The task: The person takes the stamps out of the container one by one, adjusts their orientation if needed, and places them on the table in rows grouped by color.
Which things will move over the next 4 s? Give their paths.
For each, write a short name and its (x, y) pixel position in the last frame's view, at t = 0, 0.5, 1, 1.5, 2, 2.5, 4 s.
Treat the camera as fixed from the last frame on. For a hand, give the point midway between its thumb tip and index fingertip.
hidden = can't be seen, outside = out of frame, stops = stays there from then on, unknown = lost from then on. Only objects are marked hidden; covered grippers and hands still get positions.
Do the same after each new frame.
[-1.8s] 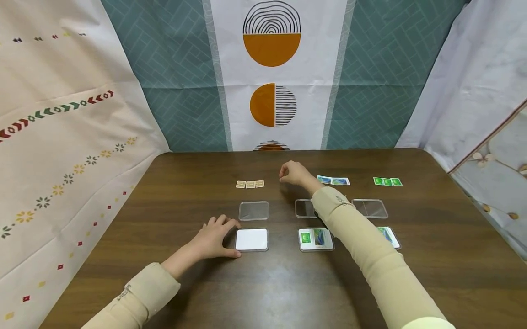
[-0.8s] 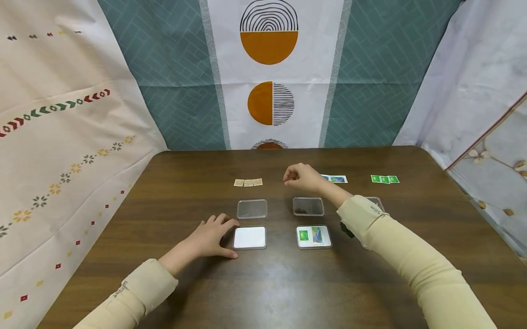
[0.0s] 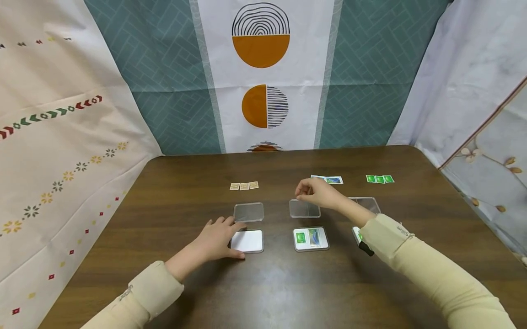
left hand: (243, 242) (260, 239) (279, 233) (296, 234) (297, 240) stops
right hand: (295, 199) (307, 204) (315, 214) (323, 219) (318, 228) (315, 230) (303, 236)

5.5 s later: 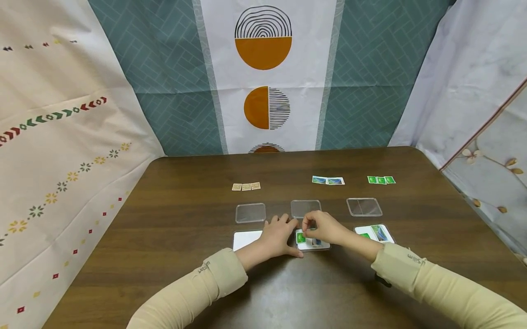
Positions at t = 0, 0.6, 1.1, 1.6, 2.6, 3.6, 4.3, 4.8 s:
small green stamp: (301, 238) (303, 238) (312, 227) (322, 214) (344, 193) (358, 181) (362, 180) (363, 178)
right hand: (303, 234) (304, 234) (311, 224) (323, 212) (344, 191) (358, 178) (360, 177) (363, 175)

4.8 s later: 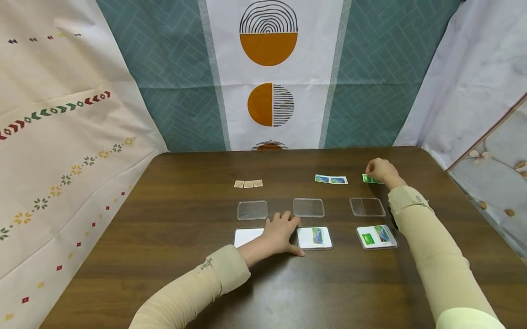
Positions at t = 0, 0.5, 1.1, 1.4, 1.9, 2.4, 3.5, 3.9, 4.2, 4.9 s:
right hand: (367, 175) (368, 174) (367, 176) (367, 174) (362, 176) (352, 182) (328, 217) (321, 229) (318, 235) (317, 235)

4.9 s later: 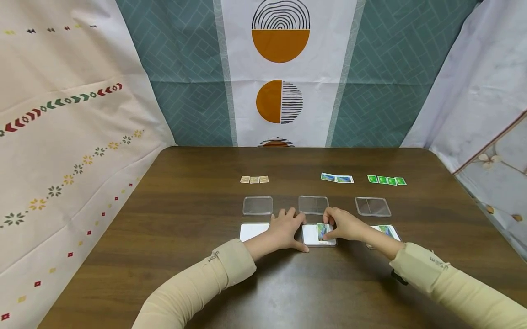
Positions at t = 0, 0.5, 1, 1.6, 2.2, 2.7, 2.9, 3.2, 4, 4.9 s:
blue landscape stamp: (324, 232) (324, 232) (322, 226) (324, 225) (328, 221) (330, 212) (330, 211) (328, 207) (323, 196) (321, 183)
right hand: (323, 232) (323, 233) (320, 229) (324, 229) (325, 219) (329, 211) (329, 209) (327, 206) (322, 194) (319, 181)

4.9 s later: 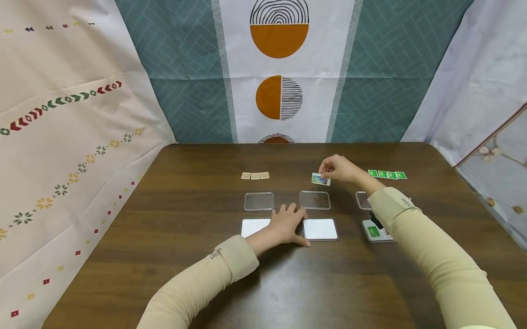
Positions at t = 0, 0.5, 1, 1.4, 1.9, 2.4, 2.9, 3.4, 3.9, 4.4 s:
blue landscape stamp: (321, 179) (316, 173) stops
right hand: (319, 176) (316, 171) (313, 167) (310, 169) (311, 169) (311, 169) (315, 167) (321, 167) (329, 170) (338, 172)

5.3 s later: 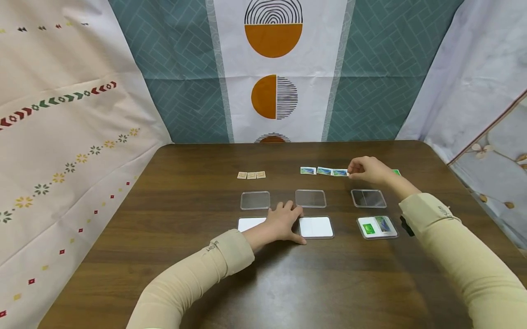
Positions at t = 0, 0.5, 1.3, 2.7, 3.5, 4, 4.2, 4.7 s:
left hand: (302, 230) (303, 229) (320, 225) (361, 226) (368, 228) (368, 228) (370, 225) (370, 224)
right hand: (348, 176) (360, 181) (380, 207) (389, 227) stops

